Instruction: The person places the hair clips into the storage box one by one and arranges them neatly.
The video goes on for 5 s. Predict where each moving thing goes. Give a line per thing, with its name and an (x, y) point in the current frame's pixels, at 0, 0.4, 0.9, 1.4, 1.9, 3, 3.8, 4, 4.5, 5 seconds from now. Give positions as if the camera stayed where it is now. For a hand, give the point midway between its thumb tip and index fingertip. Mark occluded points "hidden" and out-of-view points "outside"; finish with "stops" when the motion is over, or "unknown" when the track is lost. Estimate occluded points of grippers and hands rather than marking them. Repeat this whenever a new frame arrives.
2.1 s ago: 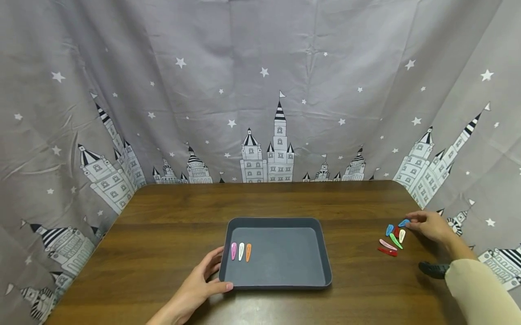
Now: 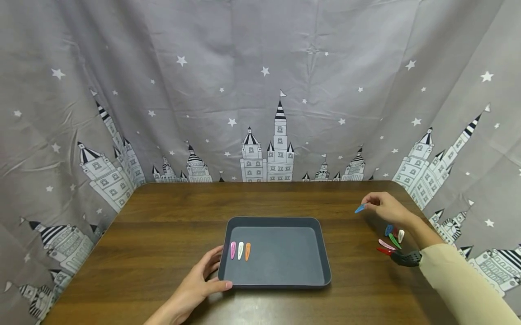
blue hair clip: (361, 209) (344, 211) (324, 216) (303, 220) (280, 232) (256, 251) stops
right hand: (352, 205) (336, 208) (314, 211) (294, 215) (271, 227) (248, 244) (258, 238) (269, 234) (297, 223) (323, 221)

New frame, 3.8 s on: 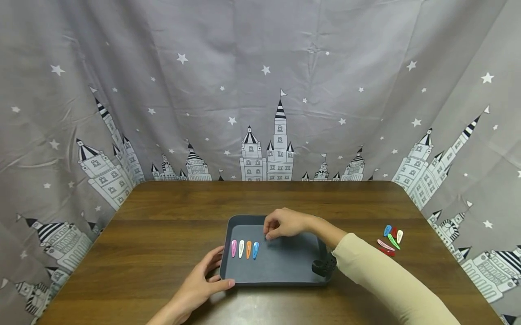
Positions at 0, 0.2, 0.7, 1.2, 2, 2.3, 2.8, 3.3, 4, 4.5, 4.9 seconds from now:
white hair clip: (400, 236) (400, 236) (400, 236) (400, 236) (400, 236) (400, 236) (402, 232) (399, 223) (375, 217) (357, 216) (342, 218)
right hand: (257, 237) (268, 233) (296, 222) (322, 220) (371, 218) (385, 227) (392, 232) (385, 220) (360, 212) (342, 211) (328, 214)

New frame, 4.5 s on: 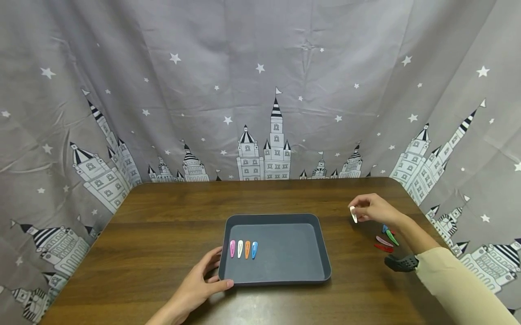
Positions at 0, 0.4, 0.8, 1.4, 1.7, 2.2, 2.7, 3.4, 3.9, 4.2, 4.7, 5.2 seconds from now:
white hair clip: (354, 214) (339, 216) (325, 218) (303, 225) (289, 231) (270, 244) (261, 247) stops
right hand: (340, 209) (326, 212) (313, 215) (292, 222) (280, 228) (261, 240) (254, 243) (252, 244) (251, 243) (252, 244) (258, 239) (276, 229)

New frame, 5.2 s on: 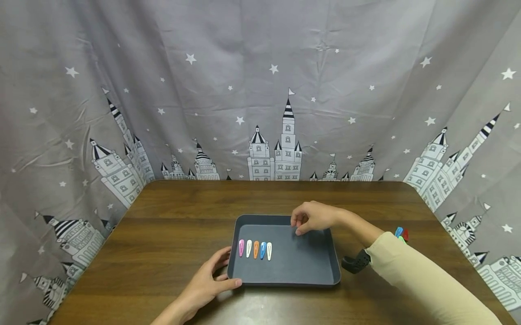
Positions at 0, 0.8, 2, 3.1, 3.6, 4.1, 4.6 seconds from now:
red hair clip: (405, 235) (405, 235) (405, 235) (405, 234) (407, 231) (407, 231) (400, 224)
right hand: (286, 230) (317, 222) (372, 221) (395, 232) (397, 234) (398, 233) (388, 224)

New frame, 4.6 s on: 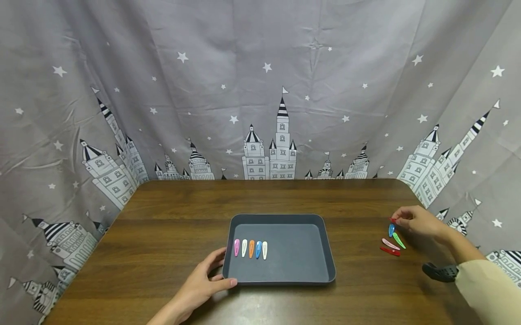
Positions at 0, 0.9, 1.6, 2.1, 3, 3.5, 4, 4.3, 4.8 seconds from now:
red hair clip: (394, 221) (378, 217) (362, 217) (354, 218) (338, 222) (327, 223) (312, 225) (305, 226) (294, 229)
right hand: (383, 221) (366, 218) (351, 217) (344, 217) (331, 223) (318, 224) (306, 224) (298, 225) (287, 226)

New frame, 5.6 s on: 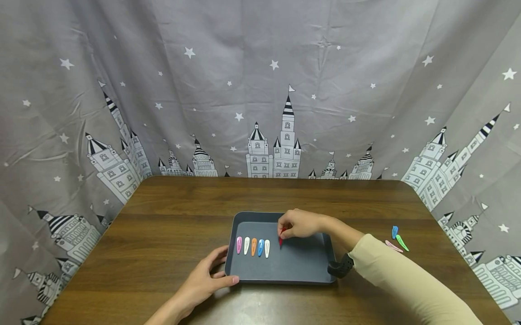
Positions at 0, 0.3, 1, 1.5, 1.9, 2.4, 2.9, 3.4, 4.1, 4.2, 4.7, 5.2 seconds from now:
red hair clip: (281, 240) (278, 243) (275, 247) stops
right hand: (271, 237) (269, 240) (264, 246) (265, 247) (264, 246) (265, 244) (272, 238) (283, 236) (295, 232) (296, 232) (301, 230) (310, 229)

